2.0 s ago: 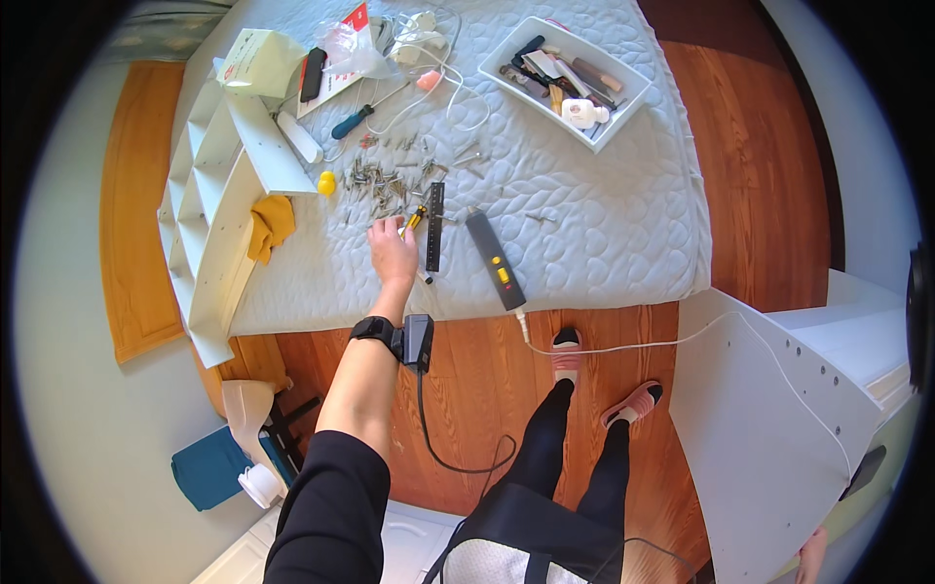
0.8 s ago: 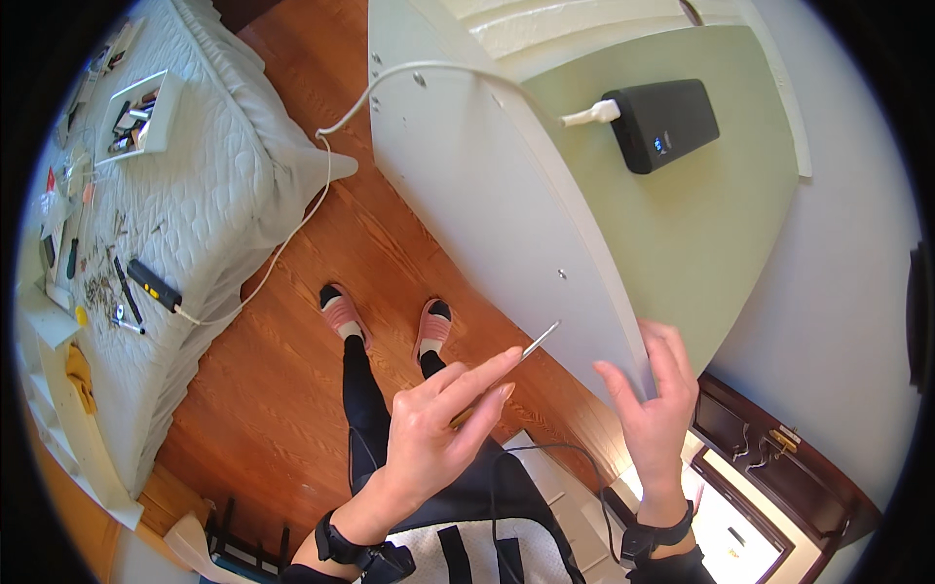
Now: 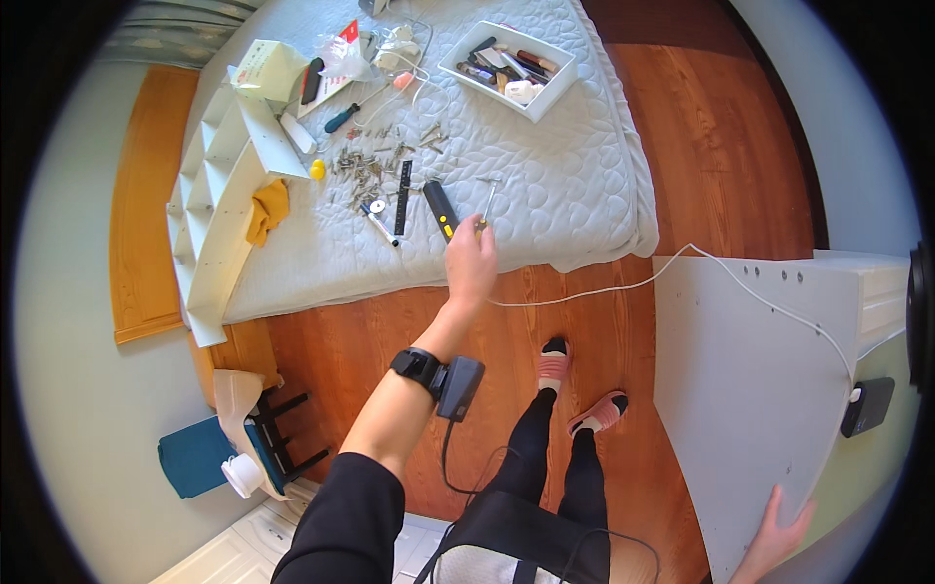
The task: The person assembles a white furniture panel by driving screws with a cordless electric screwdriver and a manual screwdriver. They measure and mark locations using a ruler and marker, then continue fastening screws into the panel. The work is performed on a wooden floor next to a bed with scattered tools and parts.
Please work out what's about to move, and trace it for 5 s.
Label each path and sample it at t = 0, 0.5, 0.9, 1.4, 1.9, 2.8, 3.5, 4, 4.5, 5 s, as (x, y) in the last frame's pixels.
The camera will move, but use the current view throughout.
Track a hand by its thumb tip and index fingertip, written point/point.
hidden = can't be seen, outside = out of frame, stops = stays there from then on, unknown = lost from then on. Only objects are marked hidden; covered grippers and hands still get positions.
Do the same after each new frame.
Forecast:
yellow-handled manual screwdriver: (484, 220) (518, 177) stops
dark gray electric screwdriver with white cable: (441, 213) (437, 205) (400, 224) (681, 485) (707, 496) (664, 489) (642, 486) (667, 484) (675, 484) (684, 486)
left hand: (488, 229)/(480, 218) (478, 212)/(468, 188) (407, 205)/(406, 215) (664, 514)/(679, 467) (682, 524)/(714, 471) (658, 517)/(670, 464) (650, 512)/(654, 457) (651, 512)/(682, 459) (659, 512)/(690, 458) (663, 511)/(706, 462)
right hand: (785, 492)/(810, 489) (771, 512)/(809, 497) (769, 488)/(790, 483) (767, 486)/(784, 487) (764, 486)/(780, 492) (759, 492)/(786, 487) (765, 479)/(793, 471) stops

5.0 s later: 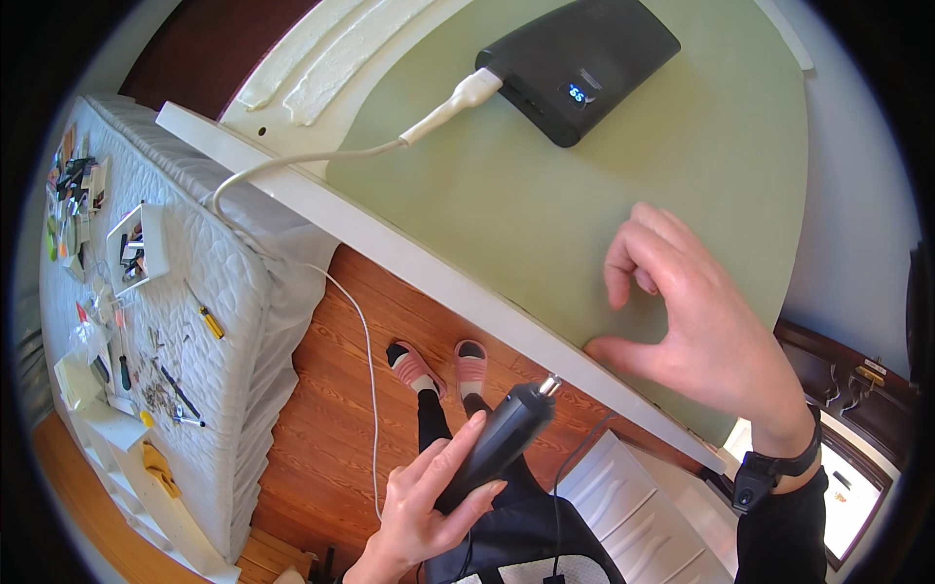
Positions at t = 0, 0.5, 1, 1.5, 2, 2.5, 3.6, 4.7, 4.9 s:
dark gray electric screwdriver with white cable: (495, 445) (501, 447) (503, 447) (505, 447) (505, 448) (505, 450) (393, 452) (204, 379) (195, 375)

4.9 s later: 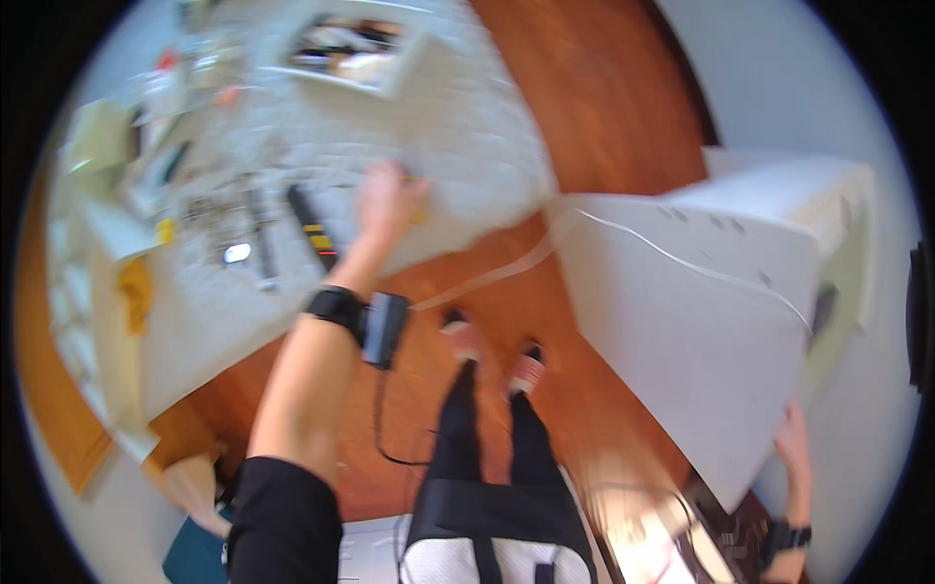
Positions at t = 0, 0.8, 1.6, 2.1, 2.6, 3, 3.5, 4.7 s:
yellow-handled manual screwdriver: (418, 201) (693, 443) (698, 444) (694, 451) (683, 464) (689, 457) (688, 457) (699, 451)
left hand: (409, 179)/(392, 180) (686, 454)/(702, 430) (671, 453)/(711, 428) (698, 450)/(702, 433) (695, 461)/(694, 442) (697, 463)/(709, 435) (696, 453)/(704, 432) (704, 450)/(716, 434)
right hand: (764, 420)/(776, 390) (750, 412)/(764, 404) (762, 436)/(756, 411) (752, 454)/(746, 416) (749, 457)/(745, 419) (746, 462)/(745, 422) (745, 465)/(743, 424) (757, 452)/(746, 442)

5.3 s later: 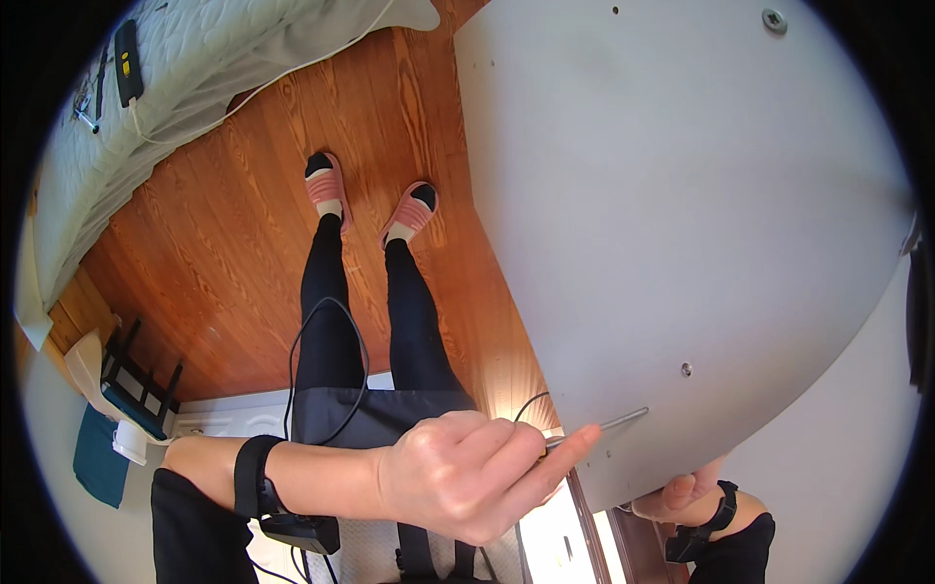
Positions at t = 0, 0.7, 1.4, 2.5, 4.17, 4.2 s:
yellow-handled manual screwdriver: (555, 442) (554, 421) (556, 413) (555, 414) (562, 398) (562, 397)
left hand: (528, 462)/(574, 425) (548, 438)/(583, 399) (553, 428)/(589, 389) (552, 401)/(556, 384) (542, 407)/(556, 384) (542, 409)/(556, 383)
right hand: (663, 473)/(644, 447) (669, 455)/(655, 416) (683, 449)/(672, 397) (660, 445)/(655, 407) (646, 413)/(664, 383) (647, 413)/(663, 384)

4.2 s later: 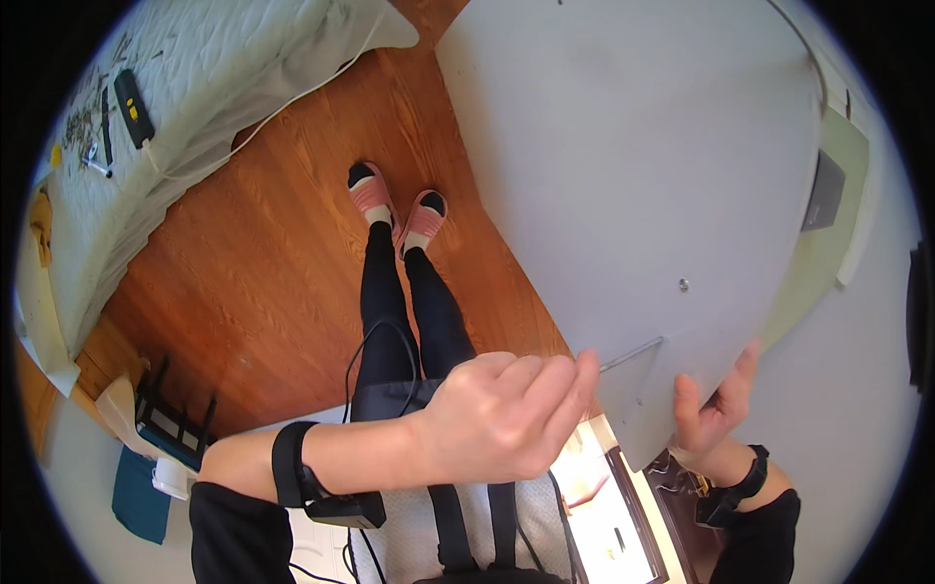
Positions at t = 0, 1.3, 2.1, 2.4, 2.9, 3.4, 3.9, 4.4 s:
yellow-handled manual screwdriver: (589, 375) (511, 387) (513, 391) (516, 384) (521, 380) stops
left hand: (572, 390)/(581, 363) (516, 371)/(535, 357) (525, 368)/(536, 395) (535, 371)/(534, 379) (540, 373)/(538, 380) (540, 378)/(542, 385) stops
right hand: (673, 383)/(684, 353) (665, 344)/(703, 338) (661, 350)/(689, 342) (673, 316)/(700, 309) (673, 298)/(697, 296) (679, 301)/(694, 294) (694, 288)/(710, 299) (687, 303)/(692, 301)

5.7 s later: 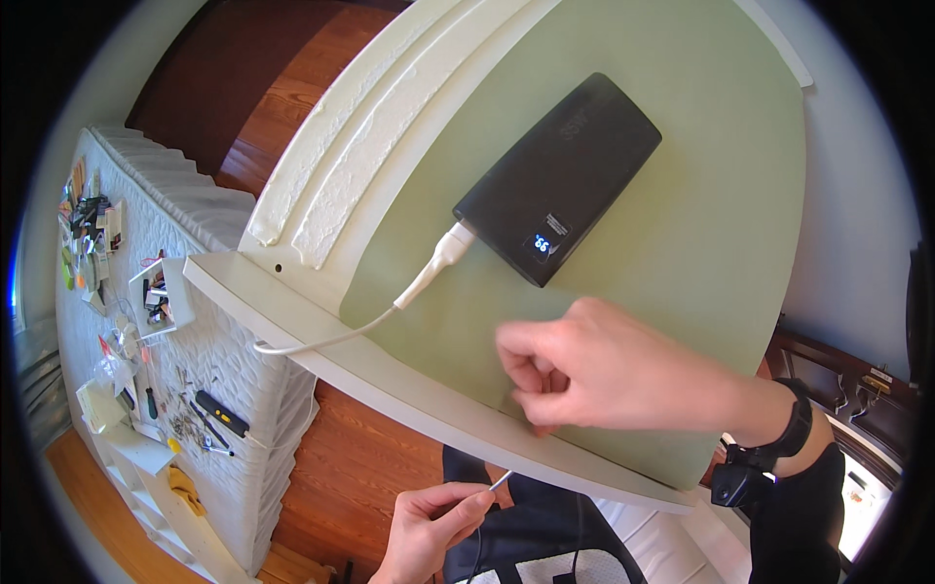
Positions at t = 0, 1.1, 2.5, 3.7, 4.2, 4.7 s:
yellow-handled manual screwdriver: (476, 499) outside (462, 429) (467, 402) (473, 388) (311, 507)
left hand: (485, 493)/(498, 492) (405, 575)/(419, 540) (446, 487)/(462, 442) (437, 447)/(457, 429) (415, 448)/(435, 427) (327, 505)/(318, 481)
right hand: (540, 403)/(544, 393) (533, 405)/(539, 396) (519, 396)/(540, 382) (535, 395)/(558, 385) (536, 376)/(553, 368) (537, 359)/(555, 343)

